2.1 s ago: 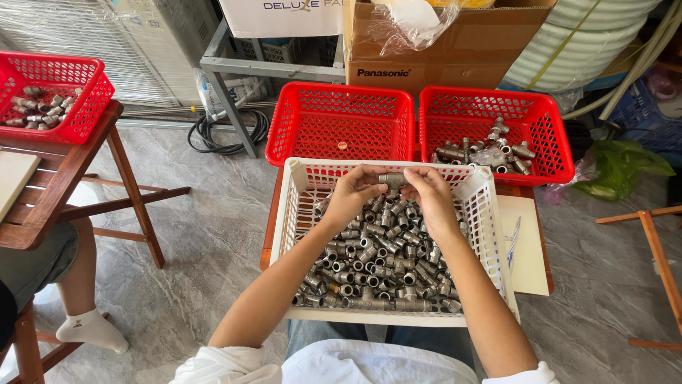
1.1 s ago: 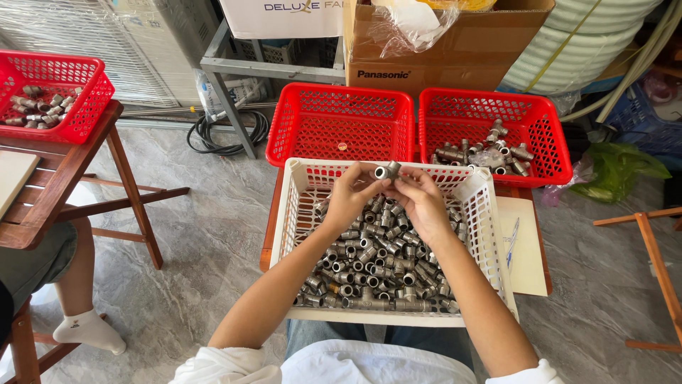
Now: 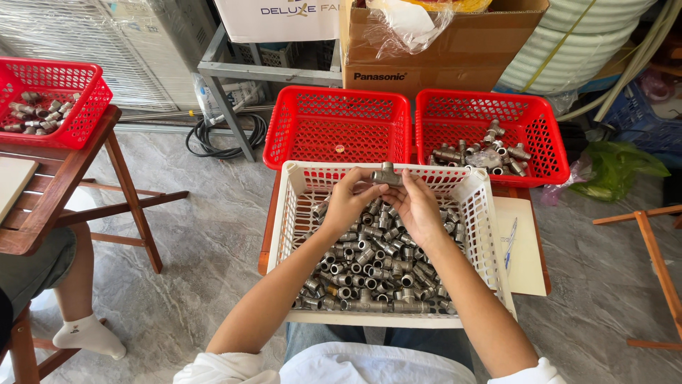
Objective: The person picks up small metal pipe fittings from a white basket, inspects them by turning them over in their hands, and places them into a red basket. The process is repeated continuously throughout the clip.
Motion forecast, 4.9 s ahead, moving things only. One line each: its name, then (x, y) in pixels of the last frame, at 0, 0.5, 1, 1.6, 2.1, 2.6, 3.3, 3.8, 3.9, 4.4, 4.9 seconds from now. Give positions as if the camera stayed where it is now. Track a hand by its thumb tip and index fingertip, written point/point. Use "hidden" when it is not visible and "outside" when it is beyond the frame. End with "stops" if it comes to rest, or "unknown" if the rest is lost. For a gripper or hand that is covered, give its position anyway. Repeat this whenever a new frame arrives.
metal tee pipe fitting: (387, 175) (390, 177) (389, 175) (487, 136) (479, 135) (472, 134) stops
blue and clear ballpoint pen: (510, 243) (510, 243) (510, 243) (510, 243) (510, 243) (528, 251) (588, 247) (577, 249) (577, 250) (519, 252) (505, 245)
left hand: (397, 182)/(389, 166) (394, 184)/(396, 161) (398, 184)/(390, 155) (396, 184)/(389, 160) (404, 202)/(406, 178) (448, 245)/(457, 241) (544, 324)/(541, 278) (525, 318)/(537, 280) (524, 319)/(537, 281) outside outside
right hand: (404, 168)/(396, 173) (402, 169)/(386, 177) (400, 167)/(396, 175) (493, 122)/(500, 127) (519, 141)/(538, 127) (516, 236)/(511, 218) (553, 220)/(550, 227) (544, 226)/(542, 234) (544, 225)/(540, 233) (530, 247)/(506, 220) (430, 279)/(434, 257)

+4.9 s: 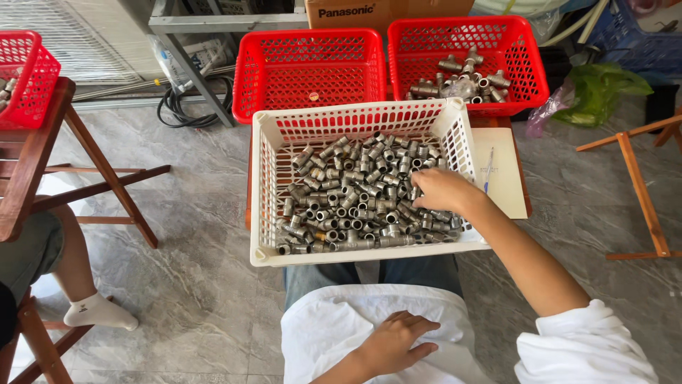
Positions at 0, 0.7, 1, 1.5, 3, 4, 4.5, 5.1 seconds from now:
metal tee pipe fitting: hidden hidden (375, 170) (381, 135) (356, 129) (364, 136) stops
left hand: (436, 348)/(440, 326) (400, 337)/(404, 313) (364, 287)/(375, 274) (376, 137)/(379, 127) (344, 119)/(344, 100) (367, 143)/(361, 108) (370, 148)/(362, 119) (372, 149)/(365, 116)
right hand: (411, 209)/(414, 189) (382, 207)/(368, 193) (357, 191)/(355, 168) (376, 103)/(381, 125) (361, 130)/(360, 110) (362, 131)/(356, 124) (356, 125)/(356, 122) (364, 127)/(350, 128)

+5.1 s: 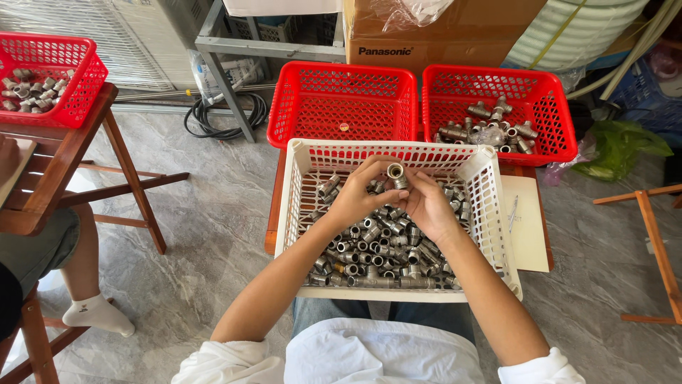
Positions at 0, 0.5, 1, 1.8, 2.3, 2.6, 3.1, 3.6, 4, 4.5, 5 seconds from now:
blue and clear ballpoint pen: (513, 214) (513, 214) (513, 214) (513, 214) (513, 214) (513, 214) (513, 214) (608, 214) (577, 221) (563, 230) (508, 223)
metal tee pipe fitting: (396, 176) (395, 174) (396, 176) (394, 174) (474, 143) (524, 125) (512, 112) stops
left hand: (416, 191)/(413, 159) (408, 188)/(399, 163) (411, 190)/(404, 156) (395, 163)/(389, 156) (408, 193)/(403, 181) (413, 203)/(411, 194) (477, 317)/(481, 301) (563, 328)/(570, 286) (536, 291)/(548, 255) (532, 325)/(542, 291) (440, 380)/(440, 355)
right hand: (405, 167)/(391, 166) (413, 162)/(402, 166) (410, 162)/(401, 172) (403, 165)/(391, 184) (486, 126)/(490, 135) (521, 103)/(527, 104) (505, 200)/(524, 192) (572, 186)/(563, 186) (538, 202)/(543, 204) (541, 204)/(541, 200) (517, 183)/(512, 173)

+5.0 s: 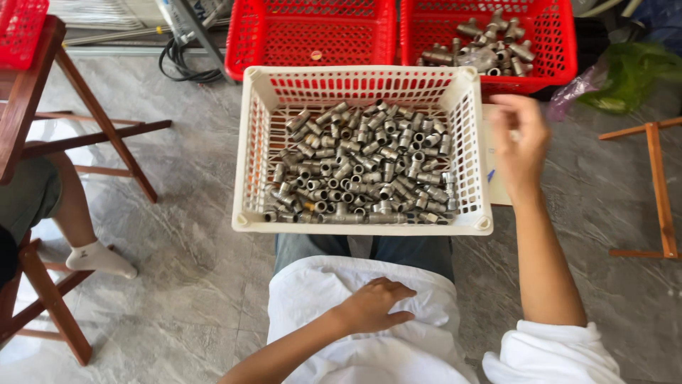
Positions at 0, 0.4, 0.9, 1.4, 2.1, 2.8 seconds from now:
metal tee pipe fitting: hidden hidden (389, 205) (360, 131) (352, 102) (348, 99)
left hand: (411, 318)/(414, 295) (380, 321)/(386, 293) (359, 312)/(367, 285) (364, 141)/(359, 118) (350, 94)/(350, 91) (345, 90)/(348, 81)
right hand: (497, 113)/(493, 102) (374, 216)/(380, 199) (380, 221)/(382, 219) (351, 102)/(352, 95) (363, 89)/(362, 100) (359, 89)/(358, 85)

